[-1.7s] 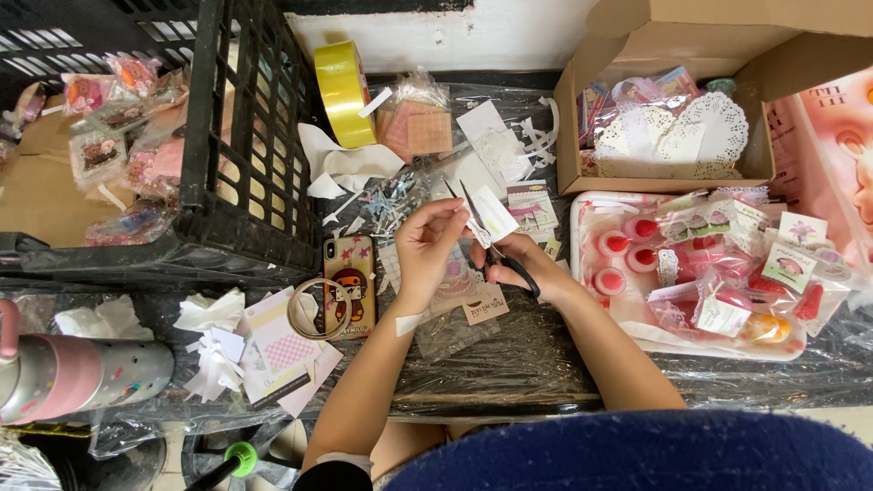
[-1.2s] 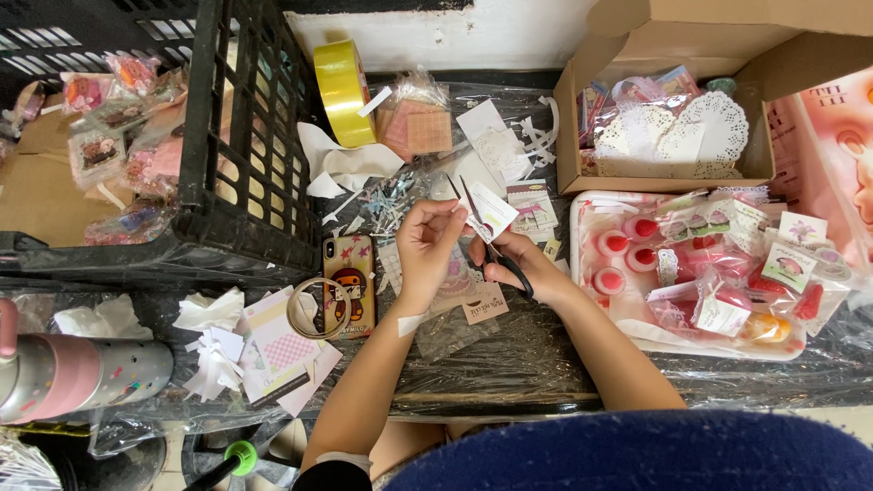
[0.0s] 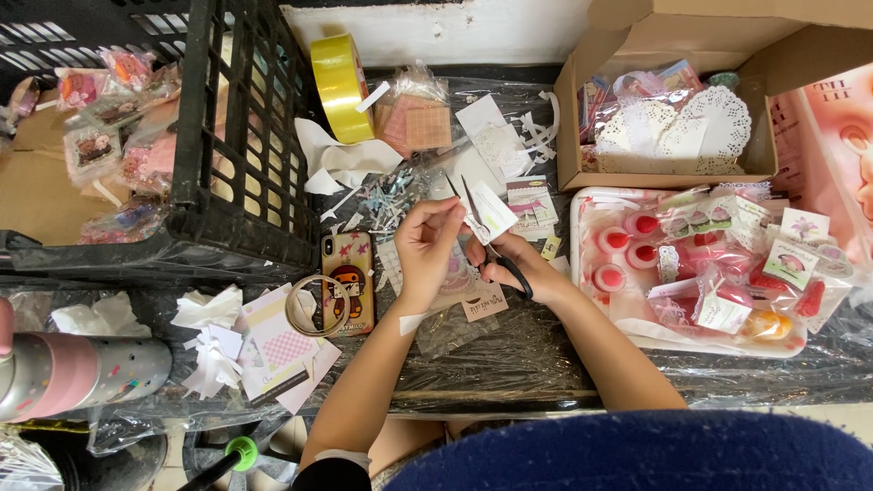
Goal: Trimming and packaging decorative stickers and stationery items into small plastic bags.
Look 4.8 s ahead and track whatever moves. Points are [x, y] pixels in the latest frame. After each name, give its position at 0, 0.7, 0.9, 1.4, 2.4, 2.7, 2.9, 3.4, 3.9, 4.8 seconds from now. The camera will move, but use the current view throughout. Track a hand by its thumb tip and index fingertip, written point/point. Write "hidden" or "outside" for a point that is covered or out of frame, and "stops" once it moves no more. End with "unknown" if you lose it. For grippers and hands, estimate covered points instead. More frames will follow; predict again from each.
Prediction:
right hand: [486, 273]/[463, 242] [483, 271]/[477, 258] [486, 267]/[471, 252] [488, 265]/[467, 236] [486, 267]/[466, 240] [493, 265]/[467, 241] [490, 266]/[466, 236] [494, 265]/[466, 236] [487, 265]/[477, 254] [487, 269]/[472, 247]

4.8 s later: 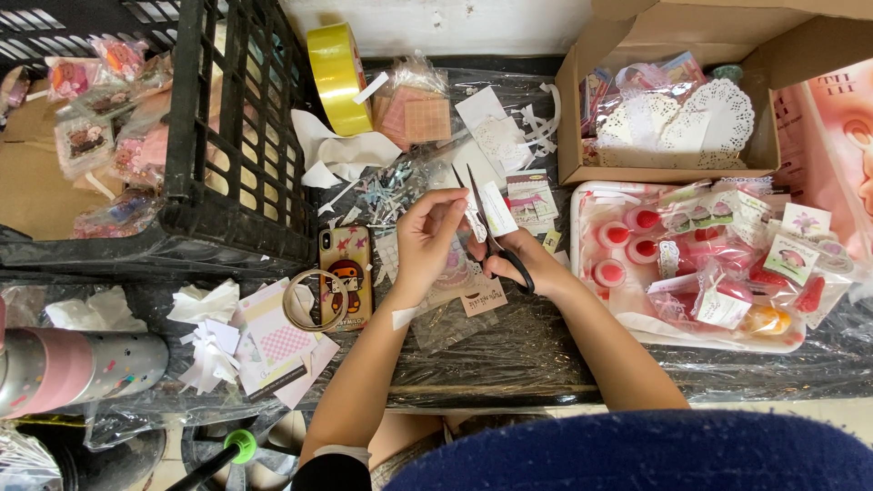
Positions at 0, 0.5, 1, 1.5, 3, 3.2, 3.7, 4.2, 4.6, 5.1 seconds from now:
left hand: [462, 207]/[466, 194] [469, 211]/[466, 187] [465, 208]/[462, 192] [463, 208]/[461, 191] [457, 200]/[453, 190] [461, 202]/[455, 191] [466, 205]/[467, 200] [462, 208]/[463, 201] stops
right hand: [486, 266]/[470, 243] [490, 262]/[486, 253] [490, 260]/[481, 250] [486, 260]/[488, 254] [473, 254]/[466, 242] [484, 252]/[467, 242] [477, 255]/[469, 236] [482, 255]/[474, 240] [482, 260]/[481, 254] [480, 259]/[476, 247]

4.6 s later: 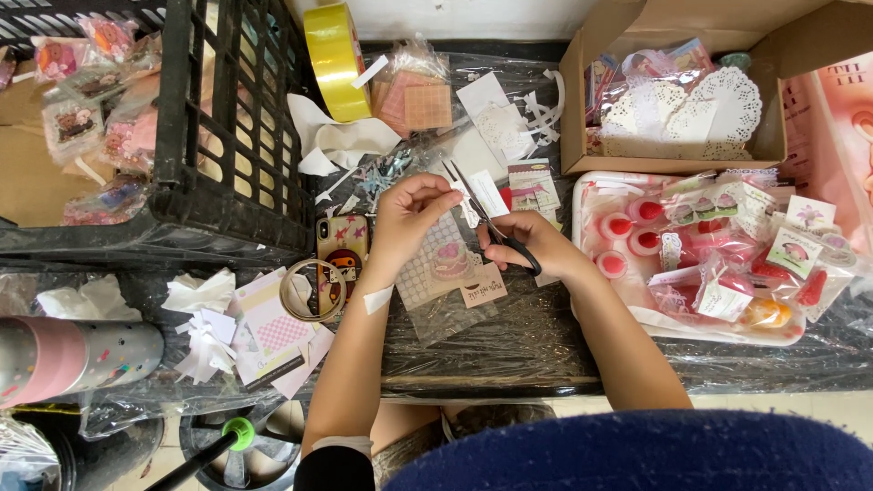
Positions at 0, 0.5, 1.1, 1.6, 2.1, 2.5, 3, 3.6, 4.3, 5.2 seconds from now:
left hand: [455, 198]/[451, 192] [458, 198]/[458, 193] [459, 199]/[457, 194] [459, 201]/[457, 195] [461, 203]/[460, 199] [460, 204]/[459, 201] [462, 198]/[464, 189] [469, 203]/[472, 197] [466, 204]/[468, 200] [461, 207]/[463, 200]
right hand: [484, 255]/[483, 248] [482, 254]/[478, 241] [482, 255]/[477, 245] [483, 255]/[479, 246] [485, 255]/[475, 237] [482, 255]/[480, 243] [479, 249]/[483, 235] [484, 247]/[475, 225] [480, 250]/[477, 232] [484, 253]/[485, 238]

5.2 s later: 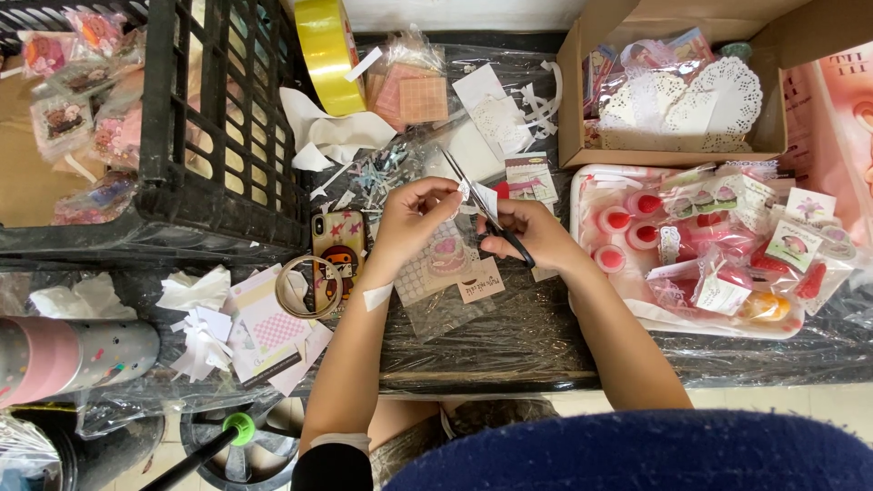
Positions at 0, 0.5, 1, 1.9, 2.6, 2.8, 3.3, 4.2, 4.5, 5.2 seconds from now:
black-handled scissors: [492, 222] [490, 226] [489, 229] [490, 231] [488, 230] [488, 233] [484, 233] [483, 238] stops
small white printed sticker: [464, 195] [460, 200] [458, 204] [458, 209] [458, 206] [455, 212] [454, 212] [450, 214] [443, 210] [439, 225]
left hand: [457, 200]/[459, 193] [456, 201]/[458, 199] [452, 205]/[455, 200] [451, 209]/[452, 202] [450, 205]/[452, 201] [447, 212]/[448, 205] [449, 212]/[451, 207] [443, 217]/[445, 212] [437, 215]/[441, 208] [436, 227]/[435, 228]
right hand: [481, 247]/[482, 231] [485, 256]/[479, 235] [482, 259]/[481, 238] [480, 261]/[481, 244] [479, 258]/[480, 245] [478, 263]/[478, 245] [480, 268]/[474, 244] [478, 269]/[472, 245] [480, 270]/[475, 248] [483, 280]/[484, 258]

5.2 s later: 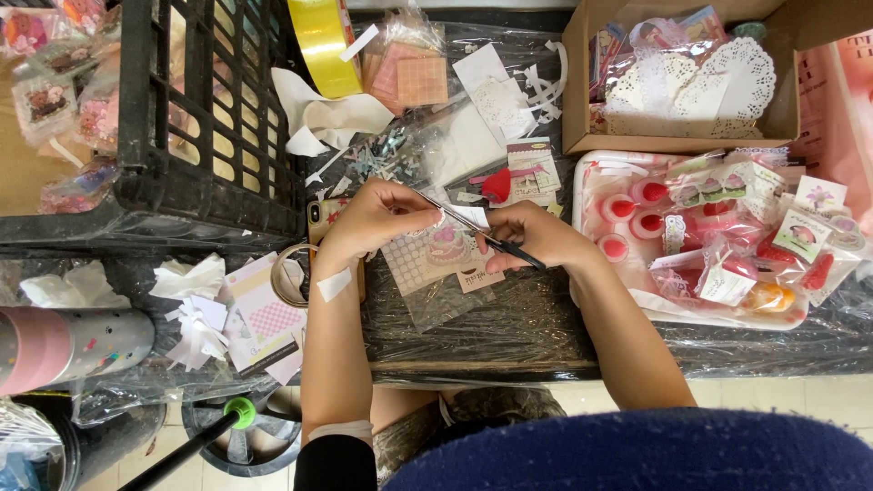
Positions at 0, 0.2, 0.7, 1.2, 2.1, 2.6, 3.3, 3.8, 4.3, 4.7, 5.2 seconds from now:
black-handled scissors: [486, 235] [486, 235] [494, 208] [502, 194] [528, 163] [502, 192] [485, 212] stops
small white printed sticker: [441, 215] [441, 216] [435, 193] [476, 185] [486, 190] [444, 153] [470, 167] [471, 166] [470, 164] [469, 164] [463, 161]
left hand: [437, 218]/[437, 219] [437, 218]/[435, 219] [431, 196]/[437, 187] [459, 181]/[465, 171] [481, 202]/[485, 194] [440, 170]/[443, 154] [461, 185]/[451, 169] [461, 185]/[450, 172] stops
right hand: [485, 273]/[486, 250] [484, 274]/[485, 251] [479, 237]/[482, 220] [477, 211]/[487, 184] [495, 187]/[509, 161] [480, 215]/[480, 189] [471, 240]/[466, 209] [468, 244]/[466, 213] [468, 243]/[470, 217] stops

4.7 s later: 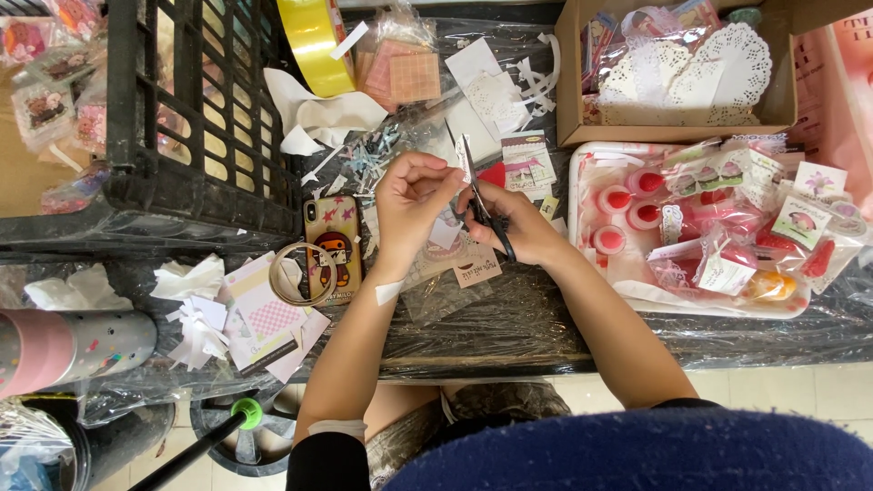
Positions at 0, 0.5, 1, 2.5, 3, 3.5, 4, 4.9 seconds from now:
small white printed sticker: [462, 155] [457, 152] [457, 153] [448, 181] [445, 182] [441, 182] [434, 179] [430, 153]
left hand: [455, 177]/[443, 167] [454, 177]/[440, 167] [449, 176]/[438, 163] [467, 187]/[455, 168] [467, 187]/[466, 177] [464, 187]/[463, 177] [454, 187]/[454, 174] [439, 173]/[425, 147]
right hand: [465, 233]/[463, 214] [464, 234]/[467, 214] [465, 235]/[472, 222] [485, 239]/[466, 217] [476, 239]/[467, 217] [467, 239]/[470, 220] stops

